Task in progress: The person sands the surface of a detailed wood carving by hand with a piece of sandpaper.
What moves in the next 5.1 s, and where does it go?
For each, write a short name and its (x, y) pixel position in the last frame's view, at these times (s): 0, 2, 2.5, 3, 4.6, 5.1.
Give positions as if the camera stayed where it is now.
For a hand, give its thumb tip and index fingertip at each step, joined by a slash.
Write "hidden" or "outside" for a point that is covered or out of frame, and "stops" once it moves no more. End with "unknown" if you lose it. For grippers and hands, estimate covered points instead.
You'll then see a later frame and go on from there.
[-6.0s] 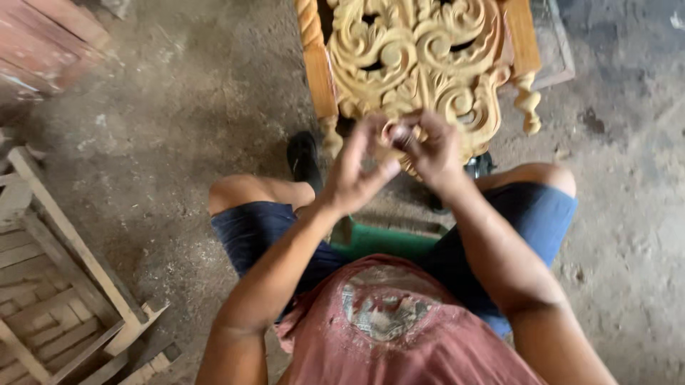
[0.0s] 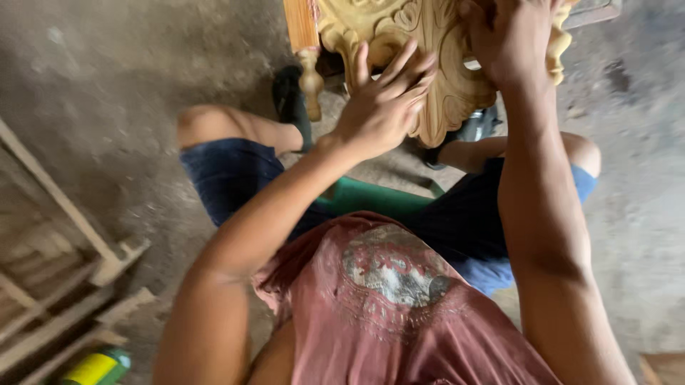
left hand: (417, 99)/(425, 81) outside/(326, 6) stops
right hand: (468, 9)/(482, 7) (342, 120)/(349, 73) (359, 126)/(349, 66) (351, 125)/(337, 56) (315, 62)/(314, 35) (302, 76)/(313, 23)

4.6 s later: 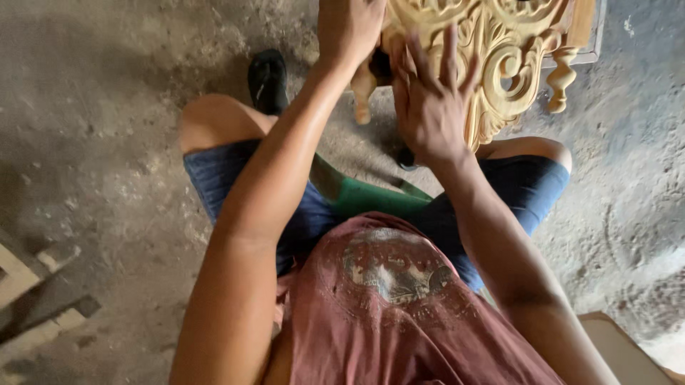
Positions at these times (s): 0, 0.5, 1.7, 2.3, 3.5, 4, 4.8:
right hand: (395, 76)/(392, 48) (383, 88)/(395, 37) (391, 107)/(427, 53) (441, 74)/(459, 38) (409, 89)/(407, 63) (406, 68)/(401, 72) (476, 41)/(459, 45)

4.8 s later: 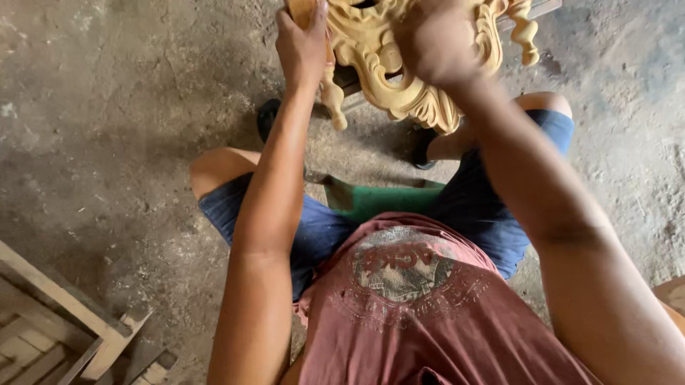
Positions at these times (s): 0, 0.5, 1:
small piece of sandpaper: hidden (417, 136) (397, 143)
left hand: (321, 9)/(299, 10) (416, 145)/(396, 110) (391, 156)/(392, 139)
right hand: (408, 32)/(399, 40) (424, 146)/(422, 141) (411, 169)/(413, 150)

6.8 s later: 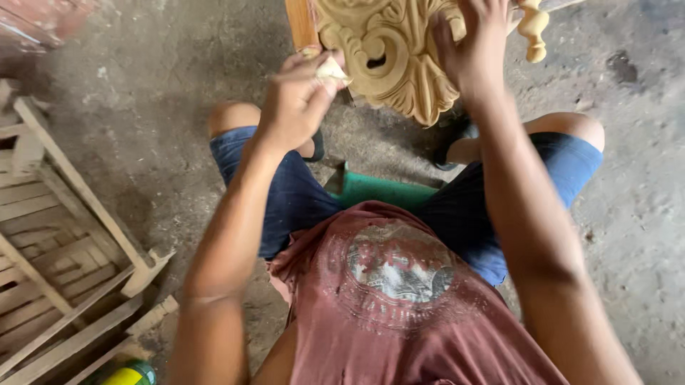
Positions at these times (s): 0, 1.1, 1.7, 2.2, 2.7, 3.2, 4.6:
small piece of sandpaper: (332, 72) (378, 123) outside outside outside outside hidden
left hand: (331, 86)/(343, 86) (370, 130)/(375, 126) (339, 7)/outside outside outside outside outside

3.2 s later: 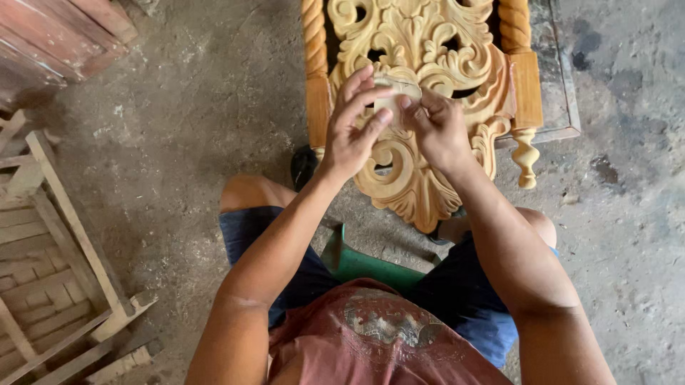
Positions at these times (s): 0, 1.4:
left hand: (381, 109)/(385, 95) (372, 38)/(368, 19)
right hand: (407, 104)/(398, 105) (382, 104)/(408, 56)

